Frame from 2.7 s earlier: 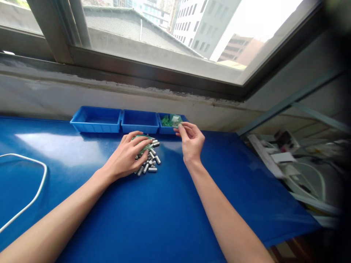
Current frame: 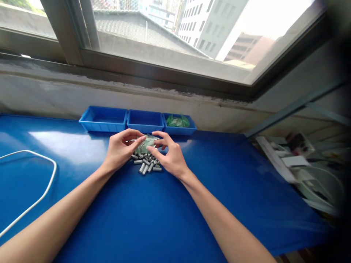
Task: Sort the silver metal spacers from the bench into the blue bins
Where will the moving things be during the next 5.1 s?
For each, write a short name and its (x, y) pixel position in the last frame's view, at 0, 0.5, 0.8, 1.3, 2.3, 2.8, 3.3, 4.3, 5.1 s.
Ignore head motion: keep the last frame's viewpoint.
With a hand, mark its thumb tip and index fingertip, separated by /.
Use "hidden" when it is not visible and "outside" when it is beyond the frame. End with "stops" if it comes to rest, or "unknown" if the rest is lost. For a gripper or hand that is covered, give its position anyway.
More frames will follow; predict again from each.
small green plastic bag: (146, 145) (181, 125) (175, 121) stops
small silver screw: hidden hidden hidden hidden (141, 136) (123, 120) (121, 119) (115, 118) (115, 118)
left hand: (146, 138)/(142, 136) (144, 134)/(141, 129) (142, 132)/(141, 128) (133, 128)/(137, 128) (140, 138)/(137, 139) (124, 121)/(124, 117) (129, 125)/(129, 119) (139, 140)/(140, 137) (137, 139)/(138, 137)
right hand: (150, 147)/(152, 134) (181, 126)/(186, 126) (178, 129)/(176, 123) (169, 132)/(170, 121) (153, 146)/(151, 147) (153, 147)/(150, 147) (153, 146)/(150, 145) stops

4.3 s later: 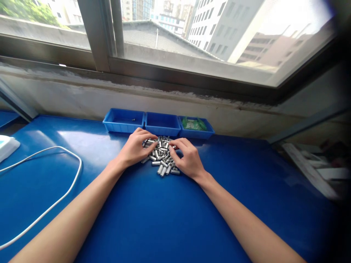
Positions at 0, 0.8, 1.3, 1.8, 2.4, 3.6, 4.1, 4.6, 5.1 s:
small silver screw: hidden (153, 141) (135, 118) hidden hidden hidden hidden hidden hidden
left hand: (156, 142)/(158, 139) (155, 141)/(155, 139) (138, 121)/(135, 117) (156, 138)/(155, 137) (157, 153)/(159, 151) (154, 152)/(156, 151) (154, 151)/(155, 150) (158, 151)/(157, 150) (157, 148)/(156, 148)
right hand: (171, 147)/(168, 146) (170, 148)/(167, 146) (170, 148)/(167, 147) (169, 151)/(165, 149) (167, 152)/(165, 150) stops

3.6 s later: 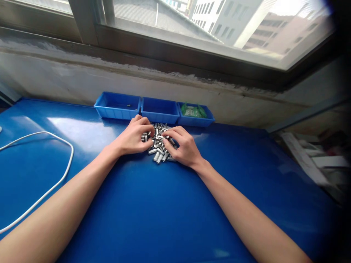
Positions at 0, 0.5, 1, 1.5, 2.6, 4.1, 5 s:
left hand: (151, 139)/(153, 138) (151, 139)/(152, 138) (155, 138)/(154, 138) (154, 136)/(153, 136) (158, 125)/(152, 122) (155, 139)/(159, 138) (151, 131)/(156, 129)

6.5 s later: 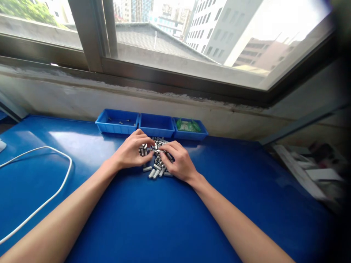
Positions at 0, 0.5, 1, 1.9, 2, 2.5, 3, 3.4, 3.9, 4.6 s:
left hand: (152, 151)/(155, 148) (151, 152)/(152, 153) (150, 153)/(153, 152) (138, 125)/(130, 126) (135, 122)/(127, 123) (146, 138)/(145, 136) (149, 163)/(153, 159) (147, 160)/(152, 158) (149, 153)/(157, 149) (130, 123)/(126, 117)

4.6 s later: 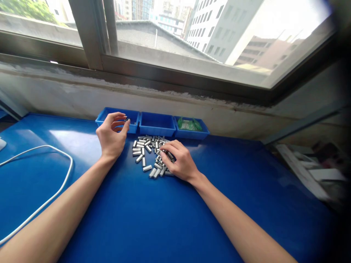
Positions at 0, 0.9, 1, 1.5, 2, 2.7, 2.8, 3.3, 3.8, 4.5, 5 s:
left hand: (131, 121)/(127, 115) (150, 150)/(157, 145) (150, 150)/(158, 143) (151, 151)/(161, 144) (151, 151)/(158, 142) (151, 148)/(159, 140) (151, 148)/(160, 137) stops

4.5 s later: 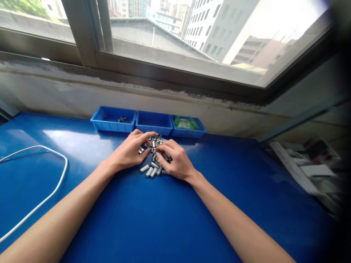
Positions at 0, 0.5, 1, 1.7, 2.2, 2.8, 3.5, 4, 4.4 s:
left hand: (149, 148)/(158, 134) (147, 149)/(157, 134) (147, 144)/(156, 126) (138, 129)/(142, 123) (143, 139)/(146, 137) (142, 137)/(142, 140) (133, 113)/(130, 117) (141, 130)/(143, 130) (142, 137)/(148, 133)

